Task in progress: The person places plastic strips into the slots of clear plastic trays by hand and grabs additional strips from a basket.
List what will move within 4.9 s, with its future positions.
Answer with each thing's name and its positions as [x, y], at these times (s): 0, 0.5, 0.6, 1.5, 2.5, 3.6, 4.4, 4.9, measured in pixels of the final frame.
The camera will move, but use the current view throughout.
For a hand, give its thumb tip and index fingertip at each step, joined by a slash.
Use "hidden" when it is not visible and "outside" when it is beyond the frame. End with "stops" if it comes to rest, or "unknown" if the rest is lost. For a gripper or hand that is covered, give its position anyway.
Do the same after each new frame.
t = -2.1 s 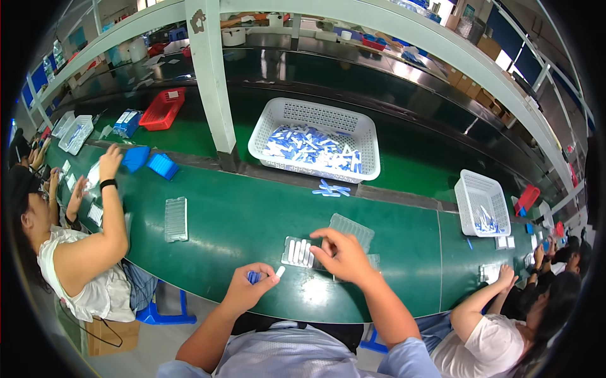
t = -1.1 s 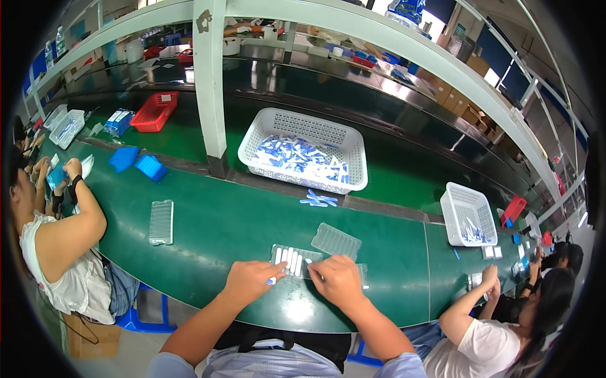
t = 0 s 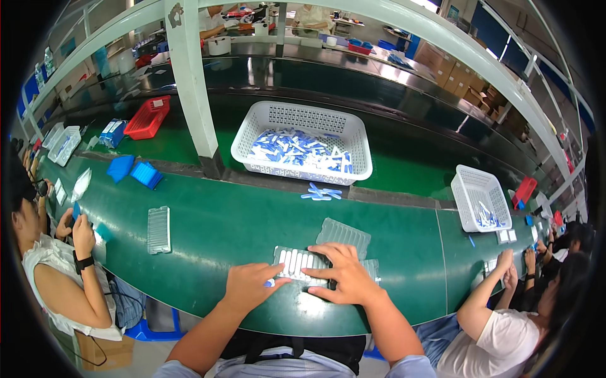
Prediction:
bunch of blue and white strips: [270, 283] [250, 270] [259, 272] [274, 256] [291, 275] [294, 270] [277, 253] [270, 244]
blue and white plastic strip: hidden hidden hidden hidden [308, 282] [311, 272] [351, 243] [368, 239]
left hand: [290, 282]/[283, 266] [277, 275]/[276, 254] [276, 272]/[286, 257] [294, 264]/[302, 253] [305, 279]/[315, 285] [303, 269]/[317, 275] [285, 251]/[294, 257] [277, 243]/[287, 248]
right hand: [311, 291]/[307, 268] [305, 286]/[304, 262] [311, 282]/[312, 259] [327, 272]/[327, 265] [317, 285]/[320, 279] [323, 275]/[331, 275] [356, 250]/[354, 244] [378, 242]/[376, 253]

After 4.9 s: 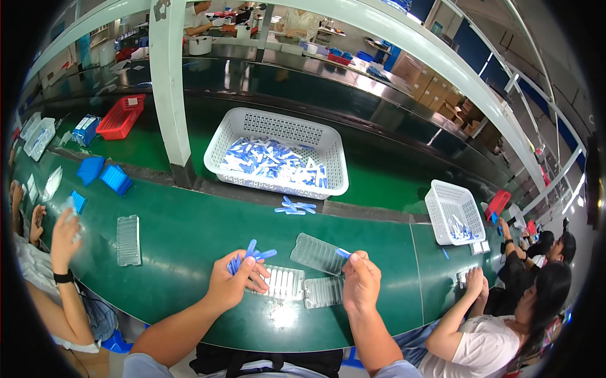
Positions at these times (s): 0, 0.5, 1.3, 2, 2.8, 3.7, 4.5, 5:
bunch of blue and white strips: [244, 259] [233, 245] [242, 251] [257, 269] [256, 274] [257, 245] [252, 246] [260, 259]
blue and white plastic strip: [345, 254] [339, 251] [297, 281] stops
blue and white plastic strip: hidden hidden hidden [270, 256] [320, 241] [309, 244] stops
left hand: [252, 258]/[261, 263] [242, 243]/[249, 246] [247, 249]/[258, 253] [264, 263]/[272, 266] [268, 273]/[274, 276] [268, 242]/[275, 247] [270, 246]/[274, 250] [280, 261]/[283, 264]
right hand: [354, 257]/[352, 267] [353, 252]/[348, 268] [300, 299]/[302, 284] [302, 282]/[305, 259] [329, 238]/[329, 240] [313, 254]/[312, 240] [310, 241]/[312, 242] [302, 255]/[297, 252]

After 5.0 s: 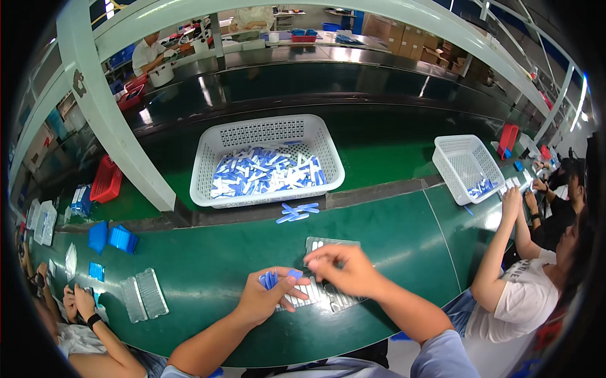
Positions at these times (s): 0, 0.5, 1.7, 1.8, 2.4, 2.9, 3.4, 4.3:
bunch of blue and white strips: [275, 279] [243, 253] [248, 256] [248, 255] [247, 258] [271, 280] [277, 279] [283, 285]
left hand: [294, 277]/[300, 276] [257, 246]/[261, 246] [262, 249]/[266, 248] [263, 248]/[266, 248] [264, 252]/[268, 251] [291, 279]/[297, 279] [295, 283]/[302, 277] [298, 286]/[307, 281]
right hand: [313, 266]/[309, 263] [346, 239]/[347, 231] [344, 242]/[344, 237] [345, 241]/[347, 238] [332, 248]/[331, 225] [339, 251]/[344, 250] [339, 253]/[340, 250] [359, 244]/[358, 242]

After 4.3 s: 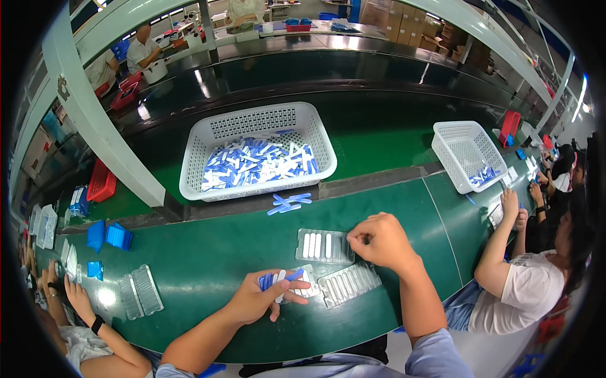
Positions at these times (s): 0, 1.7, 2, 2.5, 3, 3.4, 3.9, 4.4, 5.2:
bunch of blue and white strips: [275, 280] [274, 280] [275, 281] [278, 283] [277, 283] [274, 280] [285, 290] [272, 284] [260, 316]
blue and white plastic strip: [354, 237] [335, 244] [336, 246] [336, 249] [330, 248] stops
blue and white plastic strip: hidden hidden hidden hidden hidden hidden [297, 288] [323, 262] [333, 247]
left hand: [289, 280]/[300, 275] [291, 289]/[302, 274] [291, 290]/[303, 276] [293, 293]/[305, 279] [293, 293]/[305, 278] [292, 291]/[304, 276] [307, 302]/[320, 278] [291, 290]/[301, 270] [277, 318]/[286, 299]
right hand: [354, 236]/[353, 234] [338, 264]/[334, 254] [341, 252]/[338, 239] [339, 263]/[333, 248] [339, 253]/[335, 239] [348, 246]/[348, 245] [304, 291]/[300, 278] [338, 261]/[333, 250] [349, 264]/[343, 250]

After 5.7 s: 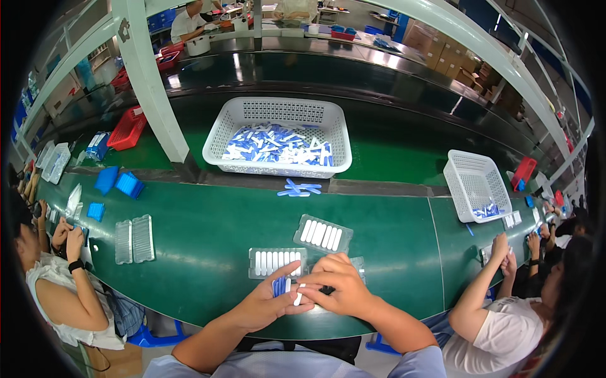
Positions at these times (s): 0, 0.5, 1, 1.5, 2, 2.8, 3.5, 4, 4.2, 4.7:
bunch of blue and white strips: [280, 286] [276, 241] [289, 250] [307, 254] [288, 282] [254, 293] [268, 302] [288, 310] [290, 309] [275, 297]
blue and white plastic strip: [299, 295] [354, 230] [341, 240] stops
blue and white plastic strip: hidden hidden hidden hidden [299, 282] [323, 268] [327, 276] [322, 275] stops
blue and white plastic strip: hidden hidden hidden hidden hidden hidden hidden hidden [313, 277] [326, 276]
left hand: [299, 294]/[300, 264] [292, 243]/[302, 239] [289, 252]/[304, 238] [302, 258]/[318, 243] [300, 285]/[318, 274] [267, 296]/[283, 281] [279, 306]/[301, 296] [300, 316]/[322, 312] [302, 314]/[326, 311] [282, 299]/[307, 294]
right hand: [308, 292]/[307, 277] [364, 238]/[364, 231] [341, 258]/[344, 251] [346, 250]/[347, 234] [329, 276]/[326, 267] [337, 274]/[333, 265] [332, 280]/[333, 274] [308, 299]/[302, 284] [325, 274]/[325, 270] [337, 300]/[331, 285]

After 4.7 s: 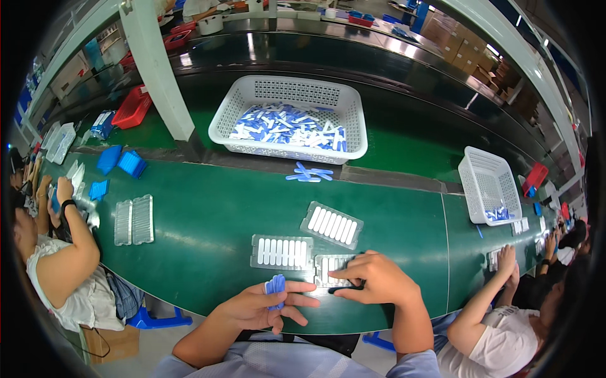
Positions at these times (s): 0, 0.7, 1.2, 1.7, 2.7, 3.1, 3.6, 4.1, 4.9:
bunch of blue and white strips: [276, 288] [297, 306] [284, 295] [284, 297] [312, 317] [309, 295] [299, 290] [293, 285] [303, 290]
blue and white plastic strip: hidden [344, 258] [343, 265] [338, 271] stops
blue and white plastic strip: hidden hidden hidden hidden hidden hidden [316, 285] [348, 268] [335, 277]
left hand: [283, 290]/[310, 286] [308, 316]/[334, 315] [293, 301]/[321, 300] [290, 304]/[321, 303] [325, 329]/[324, 339] [310, 295]/[318, 307] [309, 289]/[323, 293] [298, 284]/[315, 285] [313, 292]/[329, 289]
right hand: [340, 294]/[335, 278] [355, 252]/[352, 252] [349, 270]/[348, 264] [340, 286]/[338, 271] [325, 319]/[322, 312] [321, 300]/[313, 281] [327, 284]/[326, 279] [356, 263]/[353, 262] [347, 267]/[345, 265]

